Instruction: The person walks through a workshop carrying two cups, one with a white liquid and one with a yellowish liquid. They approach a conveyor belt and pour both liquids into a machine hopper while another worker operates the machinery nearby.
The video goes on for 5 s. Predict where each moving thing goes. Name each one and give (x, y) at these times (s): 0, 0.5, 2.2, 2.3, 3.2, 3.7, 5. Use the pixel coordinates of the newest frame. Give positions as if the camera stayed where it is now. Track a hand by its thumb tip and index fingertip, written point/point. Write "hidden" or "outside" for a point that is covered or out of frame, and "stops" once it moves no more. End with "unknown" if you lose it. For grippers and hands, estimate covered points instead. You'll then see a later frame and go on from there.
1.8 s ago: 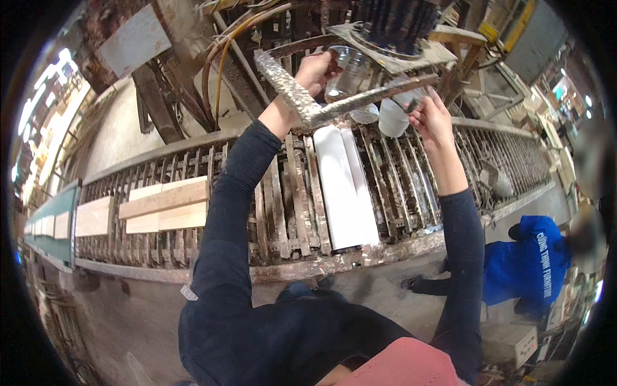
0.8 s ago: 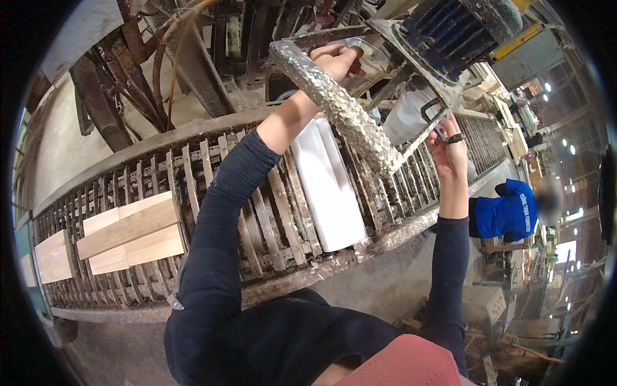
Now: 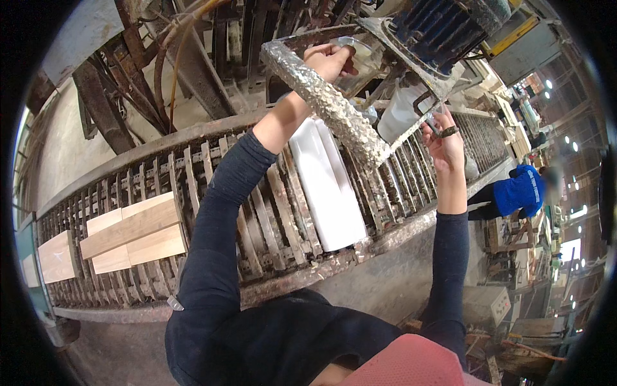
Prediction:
clear plastic cup with yellowish liquid: (360, 66) (357, 65) hidden hidden (353, 61) (327, 64) (346, 71)
plastic cup with white liquid: (403, 114) (400, 114) hidden (397, 135) (401, 116) stops

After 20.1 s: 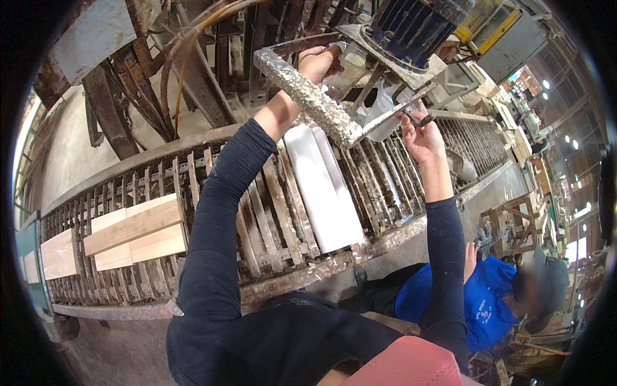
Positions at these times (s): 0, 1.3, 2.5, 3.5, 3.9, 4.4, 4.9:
left hand: (337, 49)/(341, 52) (332, 55)/(342, 56) (322, 50)/(331, 51) (339, 48)/(344, 54) stops
right hand: (420, 108)/(413, 103) (414, 116)/(415, 102) (411, 116)/(409, 97) (414, 120)/(409, 108) (418, 117)/(403, 112) (418, 116)/(403, 112) (415, 118)/(413, 103)

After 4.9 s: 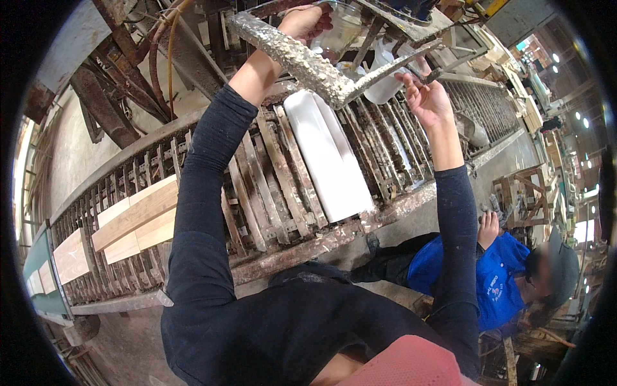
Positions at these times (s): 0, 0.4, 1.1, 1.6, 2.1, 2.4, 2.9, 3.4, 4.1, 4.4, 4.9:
clear plastic cup with yellowish liquid: (336, 30) (338, 32) (337, 33) (335, 33) (330, 31) (328, 47) (311, 51) (312, 40) (333, 44) (317, 40) (332, 42)
plastic cup with white liquid: (387, 77) (386, 77) (386, 77) (387, 78) (382, 75) (384, 82) (375, 92) (371, 92) (384, 88) (376, 84) (385, 86)
left hand: (326, 6)/(333, 9) (327, 6)/(333, 9) (321, 11)/(328, 14) (324, 8)/(329, 12) (314, 10)/(322, 12) (319, 9)/(327, 12) (310, 4)/(320, 9) outside/(298, 9) outside/(323, 5) outside/(305, 3) outside/(319, 5)
right hand: (420, 76)/(418, 61) (423, 77)/(412, 65) (420, 78)/(417, 58) (419, 77)/(416, 57) (416, 74)/(412, 55) (417, 74)/(415, 58) (411, 68)/(416, 54) (403, 65)/(405, 46) (414, 71)/(417, 55) (408, 67)/(410, 49) (415, 77)/(417, 57)

